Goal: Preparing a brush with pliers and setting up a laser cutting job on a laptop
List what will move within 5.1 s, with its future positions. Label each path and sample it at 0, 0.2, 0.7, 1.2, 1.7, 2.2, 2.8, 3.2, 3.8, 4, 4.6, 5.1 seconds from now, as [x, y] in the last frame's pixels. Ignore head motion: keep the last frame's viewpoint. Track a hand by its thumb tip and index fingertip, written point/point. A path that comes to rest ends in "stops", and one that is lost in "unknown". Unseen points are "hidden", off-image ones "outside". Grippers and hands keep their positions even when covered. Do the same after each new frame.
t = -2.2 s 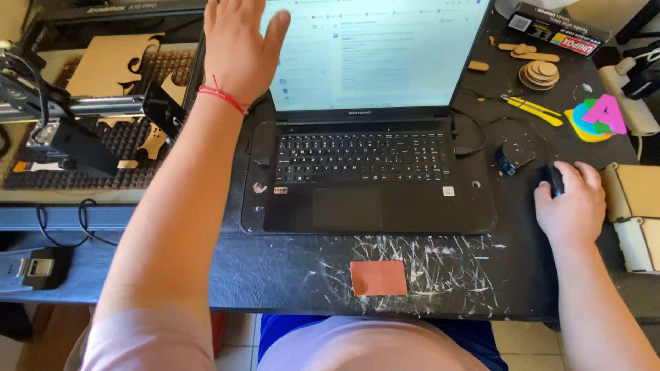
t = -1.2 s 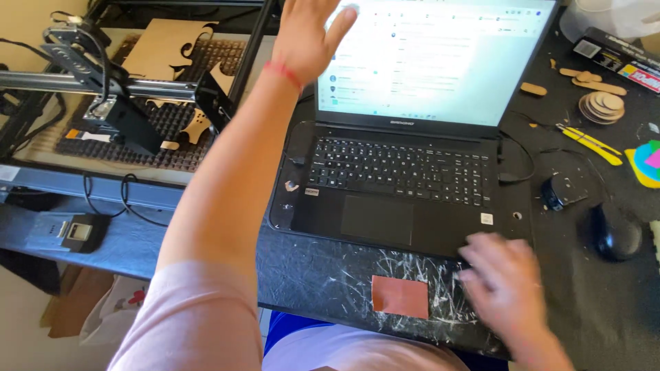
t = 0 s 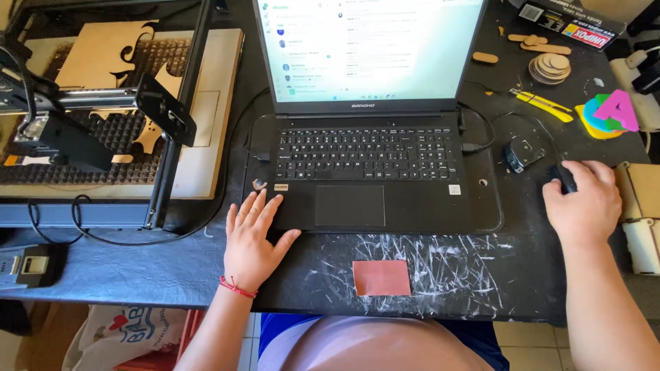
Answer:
left hand: [298, 232]/[280, 198] [297, 232]/[280, 198] [298, 232]/[280, 198] [297, 232]/[280, 199] [297, 232]/[280, 199] [297, 232]/[279, 198] [297, 232]/[280, 199] [297, 232]/[280, 199] [298, 232]/[279, 198] [298, 231]/[279, 198] [297, 231]/[279, 197] [272, 228]/[267, 212]

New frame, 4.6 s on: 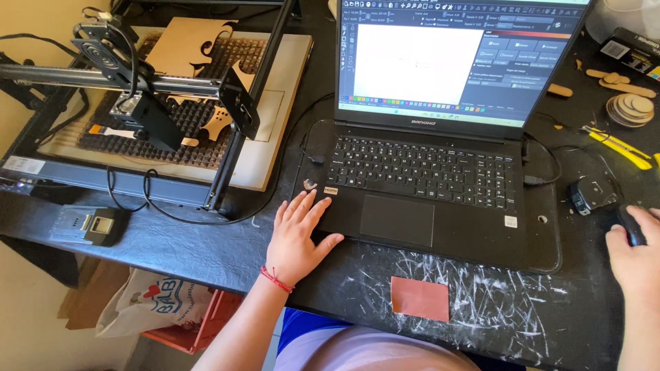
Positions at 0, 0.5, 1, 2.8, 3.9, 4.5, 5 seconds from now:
left hand: [341, 236]/[328, 199] [320, 229]/[317, 212] [298, 220]/[303, 238] [321, 221]/[324, 218] stops
right hand: [617, 227]/[628, 209] [615, 225]/[627, 208] [615, 225]/[625, 208] [617, 226]/[630, 207] [623, 227]/[636, 207] [623, 228]/[636, 209] [622, 227]/[644, 207]

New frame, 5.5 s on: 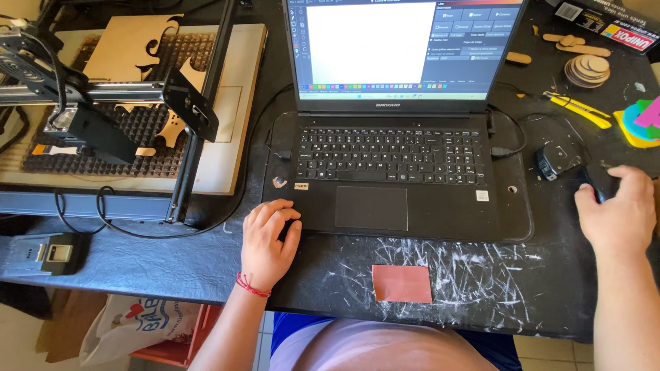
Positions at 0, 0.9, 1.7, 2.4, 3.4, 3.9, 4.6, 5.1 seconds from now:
left hand: [296, 221]/[298, 216] [298, 222]/[299, 217] [348, 164]/[342, 148] stops
right hand: [588, 188]/[610, 172] [588, 188]/[616, 169] [393, 176]/[403, 154] [387, 180]/[401, 151] [449, 173]/[426, 136] [434, 170]/[417, 141] [445, 166]/[423, 139] [452, 174]/[434, 135]

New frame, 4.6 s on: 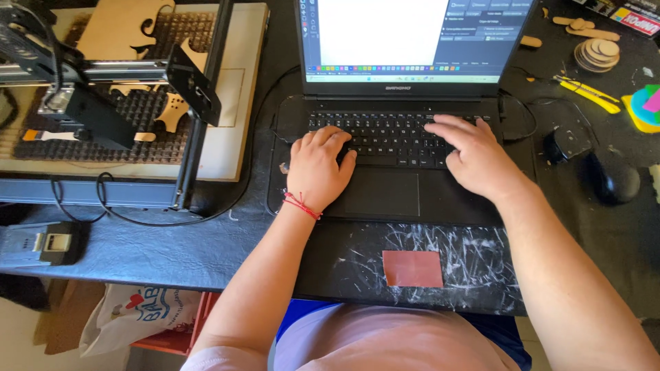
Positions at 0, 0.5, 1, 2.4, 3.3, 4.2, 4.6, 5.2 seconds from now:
black computer mouse: [615, 177] [615, 177] [615, 177] [615, 177] [602, 172] [606, 172] [606, 172] [616, 172]
right hand: [454, 153]/[431, 126] [460, 162]/[442, 122] [455, 153]/[431, 126] [459, 153]/[460, 130] [585, 175]/[600, 151] [590, 175]/[605, 152] [592, 175]/[605, 152] [601, 177]/[619, 156]

